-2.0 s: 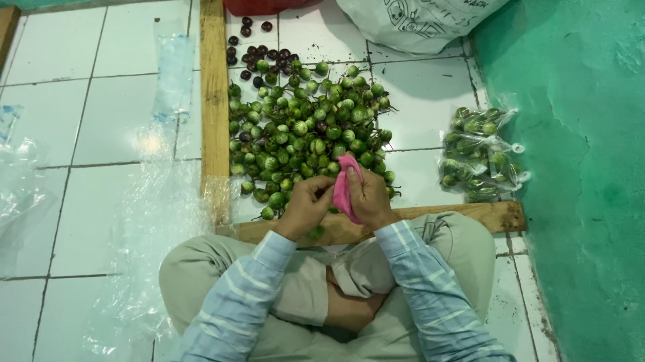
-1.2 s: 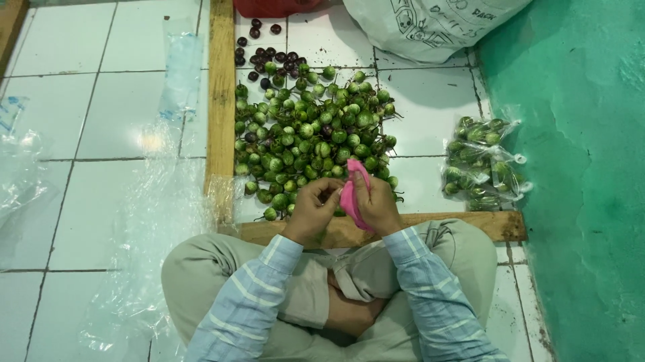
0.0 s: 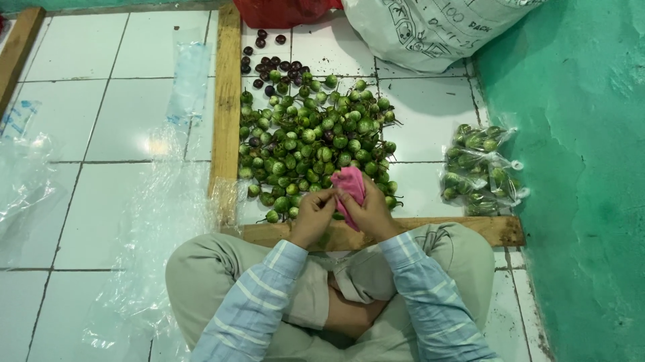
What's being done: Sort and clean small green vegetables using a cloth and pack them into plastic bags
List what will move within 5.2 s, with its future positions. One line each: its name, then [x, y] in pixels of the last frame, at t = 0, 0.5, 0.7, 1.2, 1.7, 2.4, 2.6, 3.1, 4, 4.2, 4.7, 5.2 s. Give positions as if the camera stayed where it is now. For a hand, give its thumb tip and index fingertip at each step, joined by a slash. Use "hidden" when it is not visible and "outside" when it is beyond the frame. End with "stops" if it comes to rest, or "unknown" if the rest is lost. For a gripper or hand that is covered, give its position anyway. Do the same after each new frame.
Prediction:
pink cloth: [349, 191] [383, 171] [341, 189] [389, 174] [384, 174] [387, 173] [391, 172] [391, 171] [355, 176] [355, 184] [344, 197] [357, 185]
small round green eggplant: hidden [345, 197] hidden hidden hidden hidden [334, 233] stops
left hand: [337, 195]/[341, 193] [345, 195]/[341, 187] [338, 195]/[338, 190] [347, 219]/[336, 209] [342, 238]/[336, 224] [341, 225]/[329, 219] [331, 205]/[323, 203] [339, 195]/[334, 184] [347, 174]/[349, 172] [343, 179]/[346, 178] [338, 184]/[340, 185] [329, 182]/[333, 183]
right hand: [336, 194]/[341, 186] [374, 162]/[376, 174] [335, 193]/[342, 187] [390, 161]/[382, 178] [388, 165]/[381, 177] [391, 163]/[385, 172] [395, 164]/[388, 172] [394, 162]/[389, 173] [349, 173]/[359, 172] [356, 168]/[356, 184] [342, 181]/[340, 186] [352, 176]/[347, 191]

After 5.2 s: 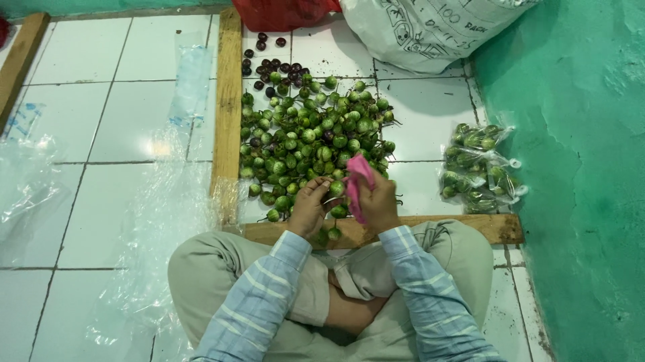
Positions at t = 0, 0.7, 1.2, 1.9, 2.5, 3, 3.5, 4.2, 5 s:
pink cloth: [357, 184] [365, 178] [352, 183] [337, 200] [361, 188] [350, 175] [333, 179] stops
small round green eggplant: [338, 188] [345, 195] hidden hidden hidden hidden hidden [301, 239] [301, 239]
left hand: [329, 183]/[333, 183] [349, 195]/[338, 181] [348, 212]/[340, 175] [330, 199]/[329, 195] [308, 227]/[300, 230] [309, 228]/[301, 237] [307, 226]/[296, 229] [237, 186]/[228, 186] [255, 150]/[249, 153]
right hand: [352, 175]/[347, 190] [367, 170]/[359, 173] [346, 192]/[348, 186] [337, 206]/[337, 203] [357, 188]/[364, 191] [344, 190]/[365, 168] [345, 202]/[353, 185] [345, 209]/[346, 196] [336, 199]/[337, 191]

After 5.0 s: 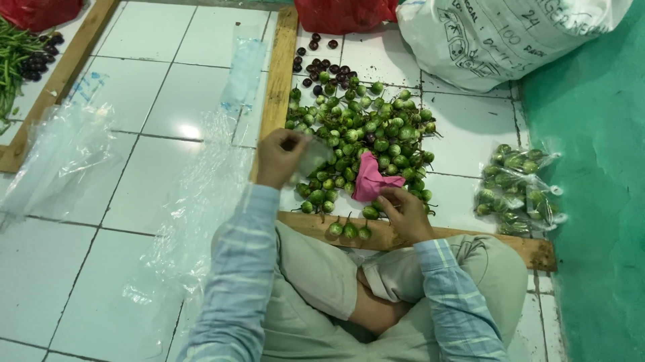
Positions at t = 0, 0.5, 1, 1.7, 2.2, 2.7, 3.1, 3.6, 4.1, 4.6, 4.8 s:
small clear plastic bag: [313, 155] [350, 181] [355, 180] [344, 175] [346, 174] [363, 187] [372, 195] [370, 194] [381, 202] [379, 210] [378, 209]
small round green eggplant: [350, 231] [350, 231] [350, 231] [350, 231] [355, 227] [412, 187] [379, 196] [379, 198] [383, 202] hidden hidden
small round green eggplant: [364, 233] [364, 233] [364, 233] hidden hidden [409, 207] [397, 212] [397, 216] [404, 216] [414, 209] [398, 206]
left hand: [311, 138]/[303, 141] [367, 194]/[364, 194] [340, 167]/[347, 162] [330, 159]/[334, 154] [332, 160]/[337, 155] [355, 172]/[362, 165] [368, 189]/[377, 183] [371, 189]/[379, 183] [377, 194]/[383, 188] stops
right hand: [378, 197]/[379, 189] [377, 197]/[374, 191] [380, 197]/[376, 195] [345, 236]/[354, 221] [349, 237]/[360, 226] [413, 187]/[402, 179] [372, 203]/[379, 184] [372, 208]/[375, 190] [375, 212]/[385, 197] [400, 212]/[407, 193] [390, 212]/[398, 192]

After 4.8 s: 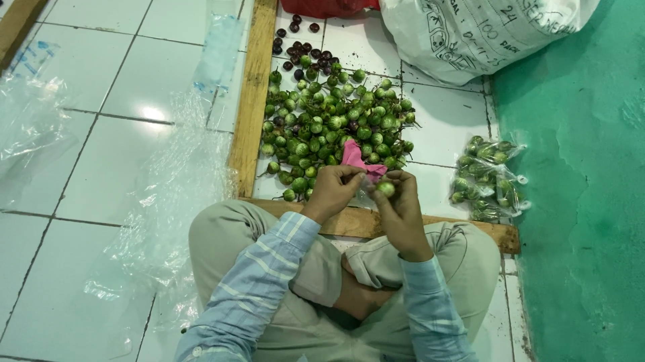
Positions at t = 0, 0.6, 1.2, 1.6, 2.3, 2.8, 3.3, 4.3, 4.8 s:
small clear plastic bag: [364, 193] [364, 194] [356, 186] [354, 186] [352, 191] [356, 191] [365, 203] [409, 234] [373, 224]
small round green eggplant: [385, 189] [368, 187] hidden hidden hidden hidden hidden hidden hidden
small round green eggplant: hidden hidden hidden [320, 219] [361, 192] hidden hidden hidden hidden
left hand: [362, 175]/[367, 172] [367, 176]/[372, 173] [352, 168]/[354, 165] [349, 167]/[353, 165] [357, 175]/[358, 172] [355, 172]/[358, 171] [342, 185]/[356, 173] [401, 216]/[405, 233] [375, 209]/[373, 216]
right hand: [378, 194]/[386, 175] [363, 189]/[370, 183] [324, 225]/[321, 215] [319, 226]/[320, 209] [355, 198]/[359, 183] [346, 211]/[353, 194] [367, 199]/[375, 213] [453, 219]/[462, 194] [389, 213]/[399, 207]

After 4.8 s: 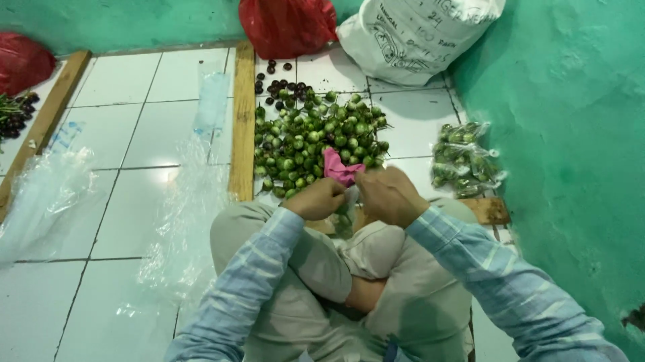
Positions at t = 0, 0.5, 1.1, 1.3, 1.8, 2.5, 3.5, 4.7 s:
small clear plastic bag: [346, 213] [335, 209] [387, 172] [371, 171] [344, 192] [339, 181] stops
left hand: [345, 200]/[346, 208] [351, 191]/[358, 196] [375, 139]/[378, 138] [366, 151]/[367, 152] [336, 181]/[345, 186] [336, 168]/[339, 163] [341, 163]/[341, 161] [340, 166]/[340, 168]
right hand: [356, 200]/[365, 194] [355, 181]/[360, 193] [364, 188]/[357, 174] [357, 159]/[349, 164] [340, 178]/[336, 183] [342, 161]/[337, 158] [346, 163]/[346, 159] [342, 162]/[344, 164]

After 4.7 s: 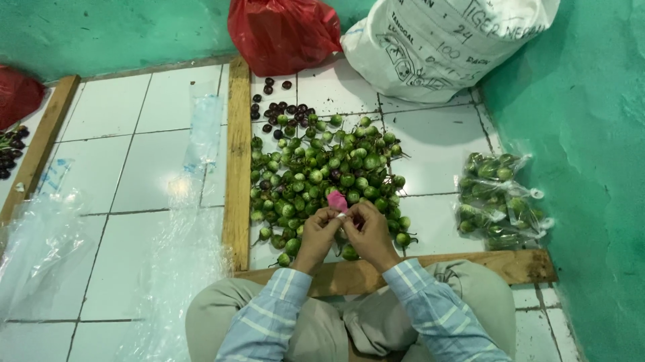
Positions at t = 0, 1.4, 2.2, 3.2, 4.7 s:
pink cloth: [338, 201] [338, 201] [340, 216] [325, 239] [387, 207]
small clear plastic bag: [346, 239] [494, 216] hidden hidden hidden
left hand: [343, 219]/[344, 219] [483, 225]/[481, 215] [332, 285]/[327, 272] [329, 237]/[324, 245] [360, 248]/[357, 232]
right hand: [345, 218]/[348, 220] [515, 203]/[518, 200] [349, 230]/[358, 215] [346, 225]/[357, 216] [403, 191]/[389, 190]

